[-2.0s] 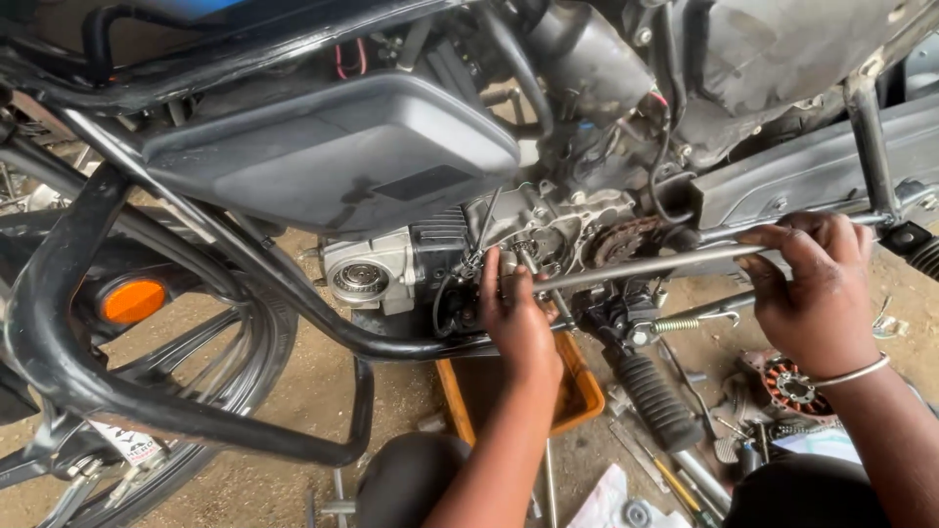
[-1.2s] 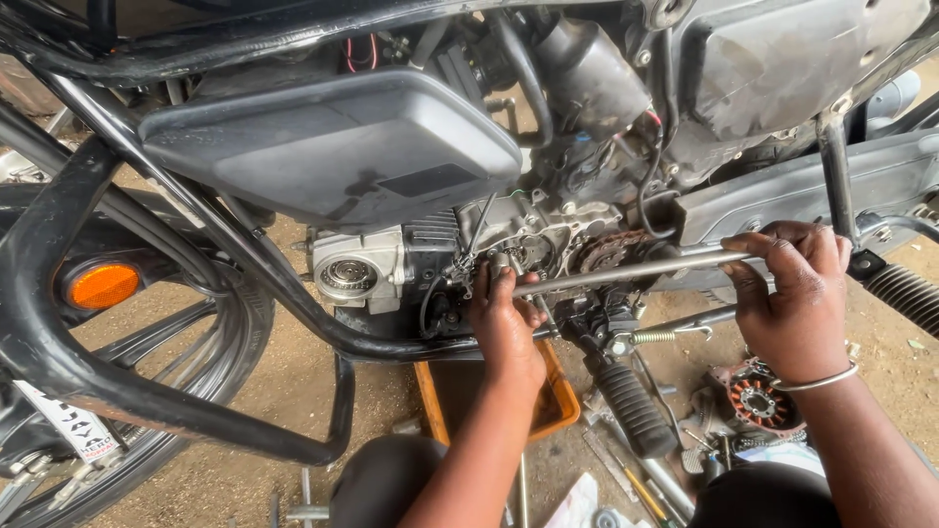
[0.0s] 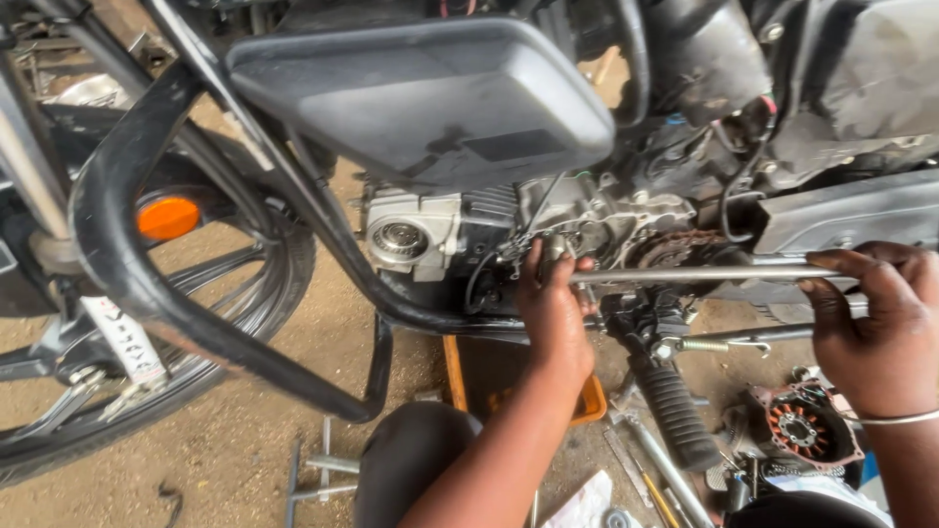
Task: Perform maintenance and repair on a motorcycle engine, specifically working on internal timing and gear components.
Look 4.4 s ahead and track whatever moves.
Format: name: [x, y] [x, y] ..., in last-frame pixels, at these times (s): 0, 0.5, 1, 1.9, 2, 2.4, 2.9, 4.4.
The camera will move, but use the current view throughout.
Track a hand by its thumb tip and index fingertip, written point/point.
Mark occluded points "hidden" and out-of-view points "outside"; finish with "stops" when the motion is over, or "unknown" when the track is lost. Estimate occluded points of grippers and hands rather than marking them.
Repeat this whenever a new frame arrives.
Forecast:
long steel T-handle socket wrench: [697, 274] [686, 274] [688, 271] [735, 199] [721, 183] [671, 159] [683, 162] [663, 166]
left hand: [569, 258]/[545, 234] [563, 256]/[543, 232] [562, 256]/[540, 232] [584, 255]/[600, 255] [579, 257]/[594, 250] [585, 257]/[574, 243] [586, 254]/[611, 245] [570, 238]/[606, 238]
right hand: [805, 284]/[821, 270] [805, 287]/[818, 278] [805, 281]/[818, 263] [871, 143]/[861, 121] [844, 101]/[827, 84] [793, 81]/[707, 65] [789, 71]/[733, 55] [699, 142]/[723, 79]

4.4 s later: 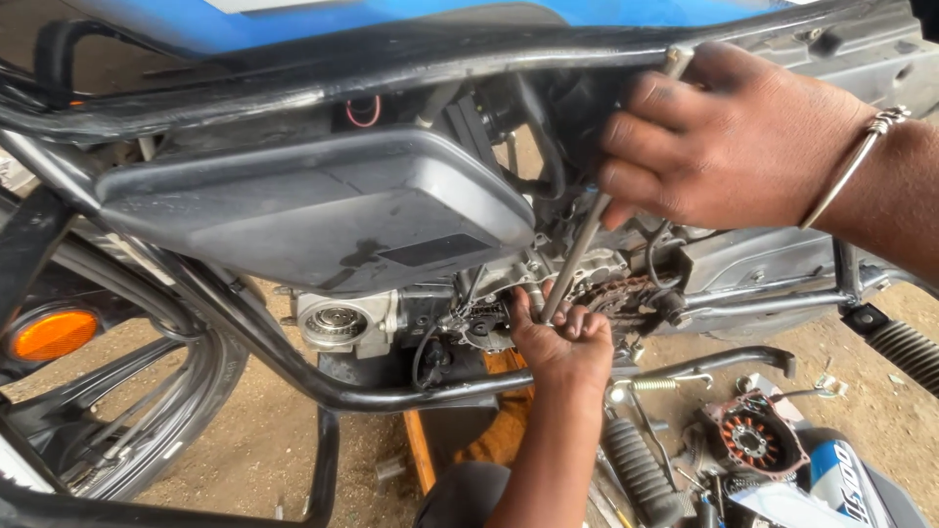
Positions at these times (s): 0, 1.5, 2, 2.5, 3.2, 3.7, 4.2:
long steel T-handle socket wrench: [594, 220] [602, 232] [592, 236] [605, 346] outside outside [534, 520]
left hand: [511, 292]/[548, 290] [543, 294]/[549, 293] [527, 297]/[546, 305] [532, 351]/[564, 373] outside outside outside
right hand: [626, 204]/[641, 140] [621, 197]/[638, 122] [622, 194]/[633, 125] [709, 287]/[683, 242] outside outside/[607, 514] [647, 510]/[644, 471]

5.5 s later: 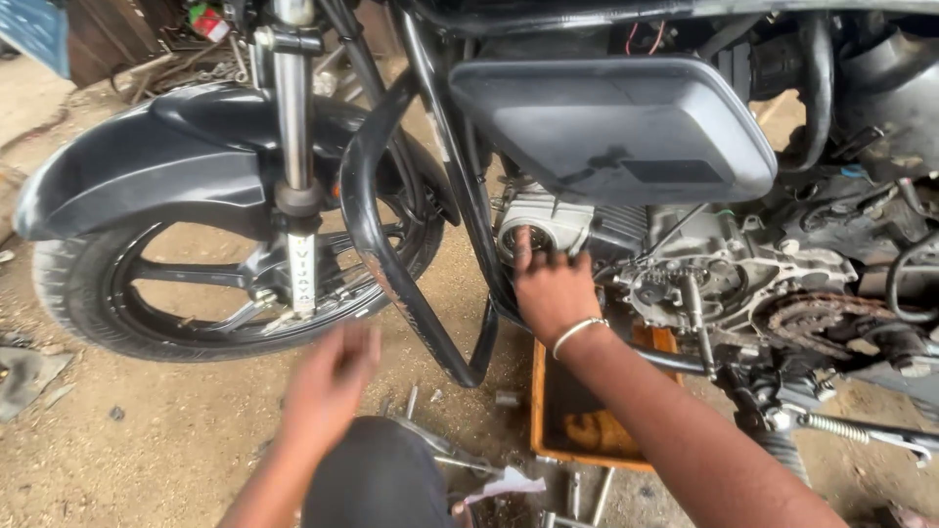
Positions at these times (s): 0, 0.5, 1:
left hand: [378, 360]/[380, 358] [495, 254]/[489, 241] [518, 269]/[496, 232]
right hand: [537, 281]/[520, 228] [539, 297]/[525, 257] [542, 301]/[527, 253]

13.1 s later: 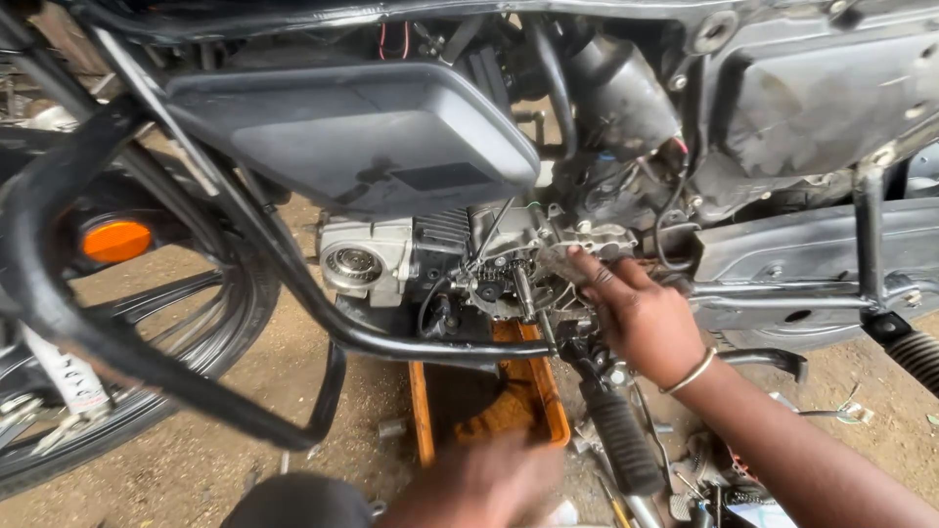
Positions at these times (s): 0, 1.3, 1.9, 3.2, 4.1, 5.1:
left hand: [566, 450]/[560, 398] [561, 316]/[545, 250] [544, 311]/[534, 249] [533, 338]/[536, 265] [536, 323]/[538, 295] [533, 326]/[540, 293]
right hand: [599, 297]/[578, 248] [579, 289]/[558, 245] [560, 278]/[548, 241] [559, 270]/[555, 238] [558, 271]/[553, 237] [591, 261]/[560, 234]

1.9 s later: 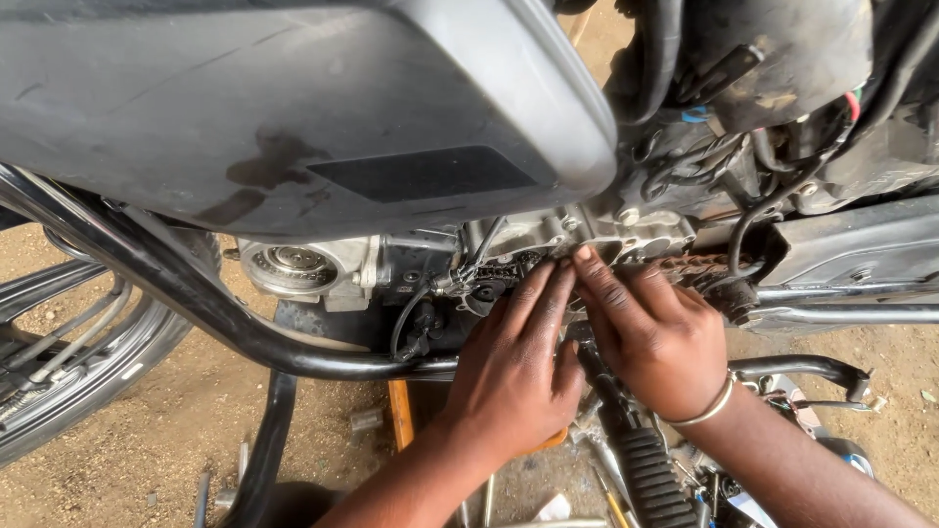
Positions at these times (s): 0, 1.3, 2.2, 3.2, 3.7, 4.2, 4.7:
left hand: [572, 346]/[559, 261] [554, 376]/[557, 278] [559, 358]/[559, 316] [557, 367]/[564, 319] [558, 375]/[558, 336] [557, 394]/[555, 372] [547, 397]/[541, 393]
right hand: [591, 296]/[579, 250] [588, 285]/[587, 244] [588, 288]/[586, 245] [636, 277]/[597, 242] [626, 270]/[591, 239] [618, 265]/[570, 241] [621, 267]/[586, 237]

